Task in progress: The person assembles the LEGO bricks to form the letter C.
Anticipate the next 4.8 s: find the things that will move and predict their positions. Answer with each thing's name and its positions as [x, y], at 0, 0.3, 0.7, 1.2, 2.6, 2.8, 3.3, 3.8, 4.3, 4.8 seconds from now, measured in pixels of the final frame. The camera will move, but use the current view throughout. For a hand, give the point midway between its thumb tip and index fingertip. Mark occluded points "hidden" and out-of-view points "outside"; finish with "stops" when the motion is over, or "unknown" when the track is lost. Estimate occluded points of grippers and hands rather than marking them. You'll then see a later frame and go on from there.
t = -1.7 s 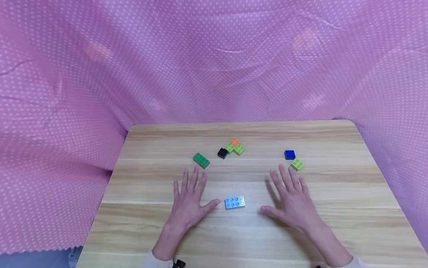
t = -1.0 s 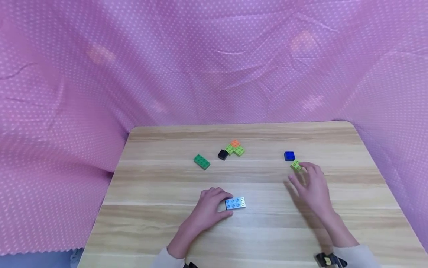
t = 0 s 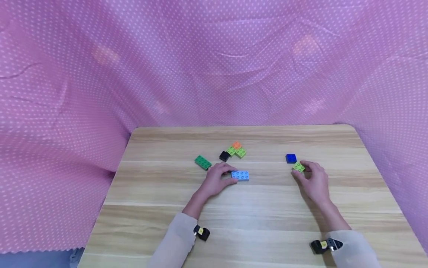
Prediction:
lime green square brick: [299, 167] [298, 167] [274, 169] [249, 172] stops
black square brick: [224, 156] [224, 156] [224, 156] [224, 156] [224, 156] [224, 156] [224, 155] [229, 170] [230, 174] [231, 174]
left hand: [235, 175] [235, 175] [234, 174] [234, 174] [224, 155] [223, 154] [223, 155] [228, 170] [228, 173] [230, 174]
right hand: [293, 166] [292, 166] [269, 168] [243, 172] stops

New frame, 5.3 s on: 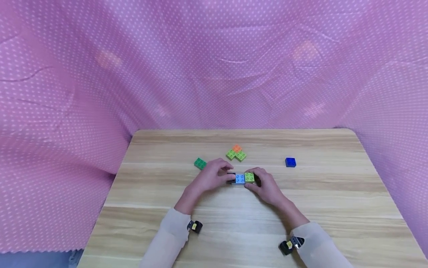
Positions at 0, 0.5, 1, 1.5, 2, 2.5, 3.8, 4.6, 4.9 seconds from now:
lime green square brick: [231, 155] [231, 155] [231, 154] [228, 159] [230, 173] [231, 176] [231, 177] [232, 181] [232, 181]
left hand: [231, 171] [227, 154] [228, 154] [224, 159] [226, 171] [228, 174] [230, 174] [223, 153] [228, 148]

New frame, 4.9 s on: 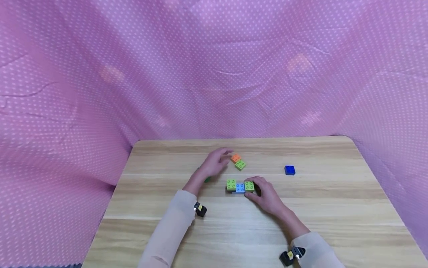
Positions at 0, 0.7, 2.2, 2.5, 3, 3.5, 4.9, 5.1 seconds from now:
orange square brick: [235, 159] [234, 160] [232, 182] stops
left hand: [228, 156] [233, 160] [230, 182] stops

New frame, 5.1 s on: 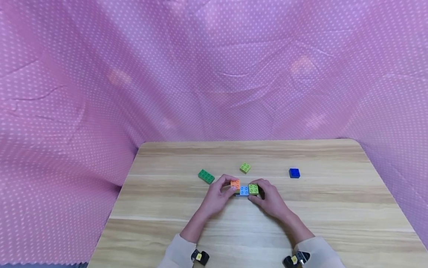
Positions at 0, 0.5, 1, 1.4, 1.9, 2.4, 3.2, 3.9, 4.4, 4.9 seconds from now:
lime green square brick: [245, 168] [245, 168] [245, 168] [245, 167] [239, 164] [235, 177] [236, 184] [236, 183] [236, 184] [233, 182]
left hand: [234, 184] [229, 169] [240, 165] [243, 167] [237, 165] [234, 178] [235, 184] stops

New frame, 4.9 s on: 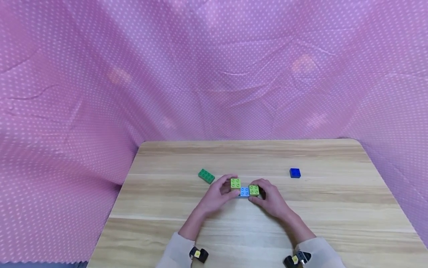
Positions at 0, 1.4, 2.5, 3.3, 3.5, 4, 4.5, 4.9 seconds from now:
dark green long brick: [207, 176] [212, 169] [239, 176] stops
left hand: [233, 183] [210, 172] [237, 178] stops
right hand: [246, 192] [244, 191] [245, 190] [244, 189] [245, 190] [274, 171] [301, 168] [293, 170]

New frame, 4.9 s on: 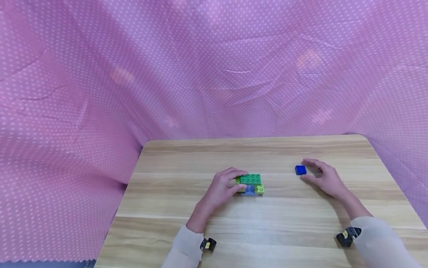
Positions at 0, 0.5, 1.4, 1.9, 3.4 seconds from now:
dark green long brick: [251, 179] [250, 179] [250, 180] [251, 180] [248, 170]
dark blue square brick: [300, 170] [299, 170] [264, 182] [262, 181] [257, 176]
left hand: [244, 180] [244, 180] [244, 181] [244, 181] [236, 172]
right hand: [299, 168] [295, 169] [258, 185] [254, 184] [254, 180]

